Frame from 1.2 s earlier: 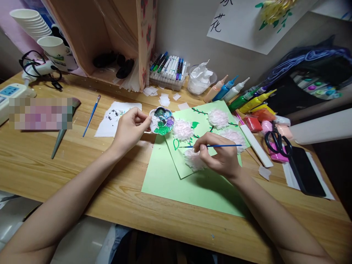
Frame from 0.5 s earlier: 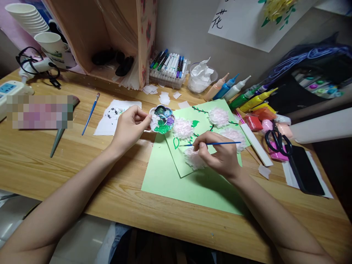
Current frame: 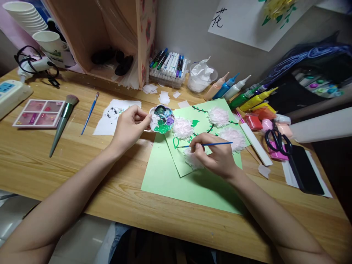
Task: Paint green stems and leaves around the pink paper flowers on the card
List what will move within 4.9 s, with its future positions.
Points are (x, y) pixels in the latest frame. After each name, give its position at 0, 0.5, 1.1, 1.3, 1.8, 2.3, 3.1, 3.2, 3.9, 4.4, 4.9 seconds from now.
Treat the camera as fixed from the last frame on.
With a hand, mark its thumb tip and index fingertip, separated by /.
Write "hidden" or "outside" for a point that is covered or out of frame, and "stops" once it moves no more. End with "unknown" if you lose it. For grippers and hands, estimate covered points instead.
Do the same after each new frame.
thin blue paintbrush: (205, 145) (212, 142) (210, 143) (206, 144) (206, 144) (220, 137) (213, 143) (209, 143) (207, 144) (210, 144) (206, 144)
right hand: (198, 144)/(194, 150) (199, 141)/(194, 147) (198, 143)/(193, 149) (196, 143)/(193, 150) (197, 143)/(193, 150) (212, 136)/(203, 135) (202, 142)/(197, 147) (199, 143)/(194, 147) (197, 145)/(194, 151) stops

